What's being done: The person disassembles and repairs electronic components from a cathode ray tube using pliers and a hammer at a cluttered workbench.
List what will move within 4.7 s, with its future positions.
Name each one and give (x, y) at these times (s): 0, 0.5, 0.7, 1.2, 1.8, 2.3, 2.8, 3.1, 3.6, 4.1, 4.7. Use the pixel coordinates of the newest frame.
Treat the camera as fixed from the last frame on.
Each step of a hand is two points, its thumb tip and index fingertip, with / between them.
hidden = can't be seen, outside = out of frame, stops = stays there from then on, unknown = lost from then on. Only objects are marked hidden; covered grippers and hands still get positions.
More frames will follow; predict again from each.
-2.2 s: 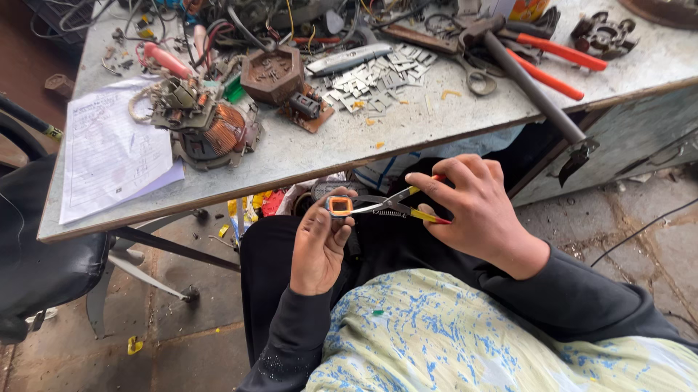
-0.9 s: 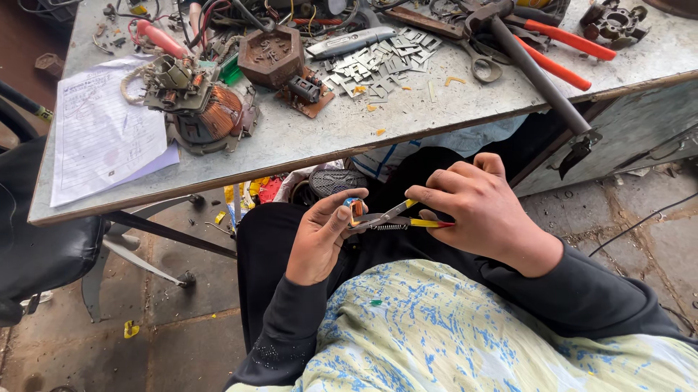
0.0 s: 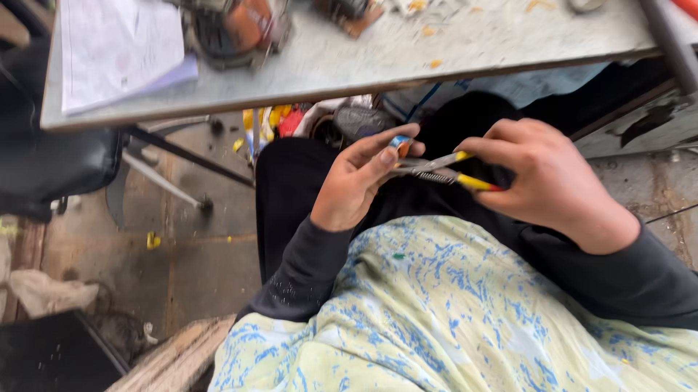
pliers with yellow and red handles: (438, 169) (440, 161) (440, 168) (441, 173) (435, 172) (433, 186) (432, 183) (430, 177) (434, 170) (433, 177) (433, 170)
small copper coil wrapped in blue tape: (399, 147) (387, 146) (387, 153) (382, 161) (384, 160) (382, 164) (377, 163) (376, 158) (372, 152) (384, 154) (370, 153)
left hand: (389, 153)/(408, 132) (384, 154)/(396, 129) (385, 164)/(396, 135) (372, 165)/(393, 141) (378, 166)/(393, 142) (371, 168)/(381, 152) (367, 168)/(386, 144) (365, 165)/(383, 142) (374, 166)/(374, 135) (381, 164)/(389, 138) (355, 156)/(375, 136)
right hand: (479, 188)/(464, 149) (482, 180)/(466, 136) (478, 183)/(464, 145) (469, 193)/(453, 163) (471, 192)/(455, 149) (465, 205)/(445, 174) (448, 206)/(431, 182) (466, 195)/(451, 155) (465, 178)/(457, 146) (470, 196)/(457, 158) (469, 192)/(457, 151)

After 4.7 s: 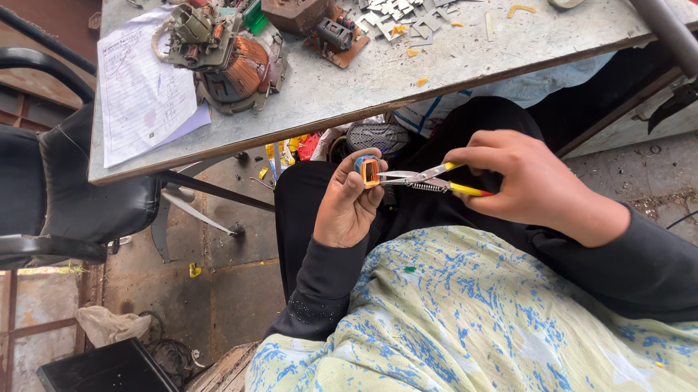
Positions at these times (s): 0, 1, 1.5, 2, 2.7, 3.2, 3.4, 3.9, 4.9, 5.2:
left hand: (353, 174)/(372, 153) (361, 178)/(382, 161) (356, 173)/(371, 151) (355, 174)/(368, 150) (354, 173)/(361, 149) (376, 179)/(382, 156) (361, 174)/(368, 151) stops
right hand: (469, 196)/(450, 157) (463, 204)/(442, 180) (467, 195)/(449, 159) (471, 189)/(452, 150) (466, 174)/(450, 145) (464, 173)/(446, 145) (473, 173)/(452, 141) (474, 175)/(452, 143) (472, 168)/(450, 141) (469, 176)/(448, 148)

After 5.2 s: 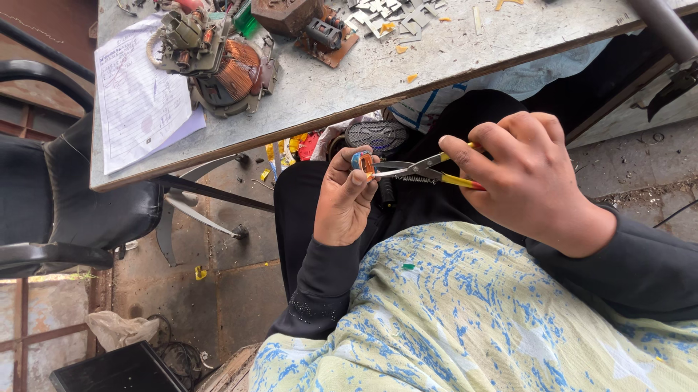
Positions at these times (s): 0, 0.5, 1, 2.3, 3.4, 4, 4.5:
pliers with yellow and red handles: (428, 169) (423, 176) (431, 157) (422, 156) (424, 167) (481, 24) (478, 7)
small copper coil wrapped in blue tape: (363, 163) (398, 174) (403, 154) (377, 155) (369, 169) (348, 171) (364, 159)
small yellow plastic bobbin piece: hidden (380, 183) (368, 147) hidden hidden hidden hidden
left hand: (358, 172)/(363, 152) (398, 187)/(402, 163) (366, 155)/(364, 133) (380, 165)/(382, 130) (385, 168)/(387, 141) (354, 165)/(355, 142) (364, 168)/(361, 136)
right hand: (464, 172)/(441, 144) (453, 181)/(429, 152) (467, 168)/(451, 128) (462, 174)/(437, 132) (454, 163)/(441, 146) (500, 62)/(525, 12) (440, 115)/(441, 86)

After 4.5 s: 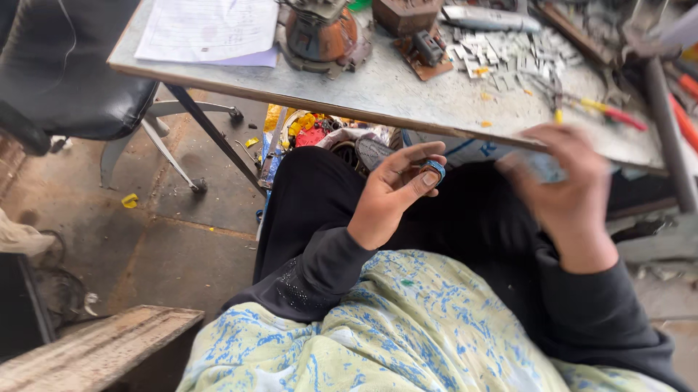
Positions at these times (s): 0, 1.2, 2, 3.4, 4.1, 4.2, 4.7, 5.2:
pliers with yellow and red handles: (565, 101) (565, 101) (565, 101) (565, 101) (610, 104) (626, 86) (485, 199) (468, 204)
small copper coil wrapped in blue tape: (432, 170) (458, 196) (458, 192) (449, 183) (435, 174) (434, 173) (427, 185) (424, 187)
left hand: (430, 178)/(438, 149) (458, 204)/(464, 187) (462, 197)/(462, 186) (445, 189)/(450, 166) (429, 176)/(439, 159) (428, 174)/(433, 160) (425, 194)/(426, 177) (421, 196)/(424, 178)
right hand: (509, 165)/(527, 142) (474, 206)/(480, 196) (490, 205)/(494, 194) (553, 143)/(612, 98) (595, 145)/(645, 100) (603, 143)/(651, 98) (489, 225)/(496, 169) (476, 224)/(479, 176)

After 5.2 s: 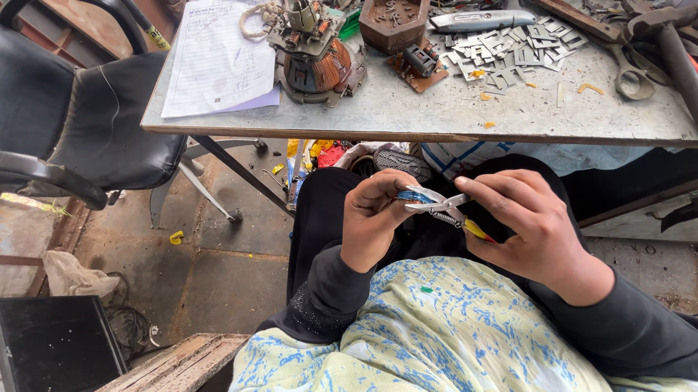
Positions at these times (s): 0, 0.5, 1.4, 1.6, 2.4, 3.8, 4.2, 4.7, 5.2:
pliers with yellow and red handles: (452, 209) (453, 204) (464, 202) (458, 208) (459, 196) (601, 86) stops
small copper coil wrapped in blue tape: (412, 197) (415, 197) (415, 190) (408, 178) (411, 179) (415, 197) (510, 197) (510, 205) (499, 228)
left hand: (410, 206)/(410, 188) (415, 206)/(416, 189) (406, 185)/(420, 180) (397, 176)/(408, 166) (407, 181)/(413, 168) (403, 198)/(408, 181) (508, 212)/(518, 168) (511, 222)/(518, 187) (501, 238)/(498, 218)
right hand: (471, 226)/(461, 180) (475, 231)/(461, 193) (474, 216)/(472, 185) (473, 214)/(466, 183) (482, 218)/(468, 179) (497, 193)/(500, 152) (524, 216)/(534, 195) (528, 214)/(532, 199) (521, 229)/(519, 214)

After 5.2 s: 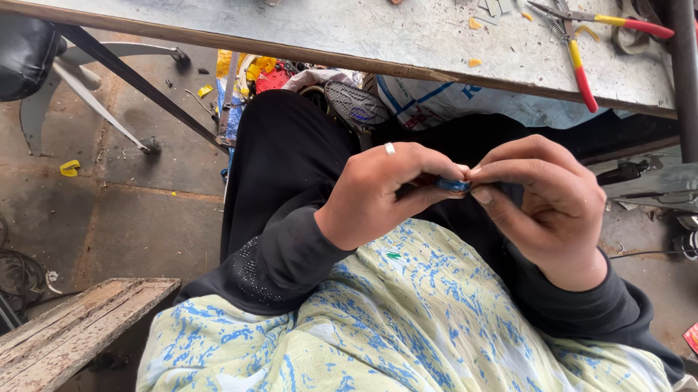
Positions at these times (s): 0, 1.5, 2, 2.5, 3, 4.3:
small copper coil wrapped in blue tape: (454, 184) (440, 166) (436, 153) (437, 158) (446, 172) (446, 154)
left hand: (454, 197)/(456, 173) (436, 170)/(445, 148) (436, 160)/(449, 129) (440, 165)/(449, 133) (449, 183)/(461, 151) (448, 167)/(470, 124)
right hand: (476, 187)/(479, 169) (447, 169)/(461, 166) (463, 153)/(469, 137) (467, 169)/(468, 156) (480, 163)/(493, 158) (504, 142)/(512, 130)

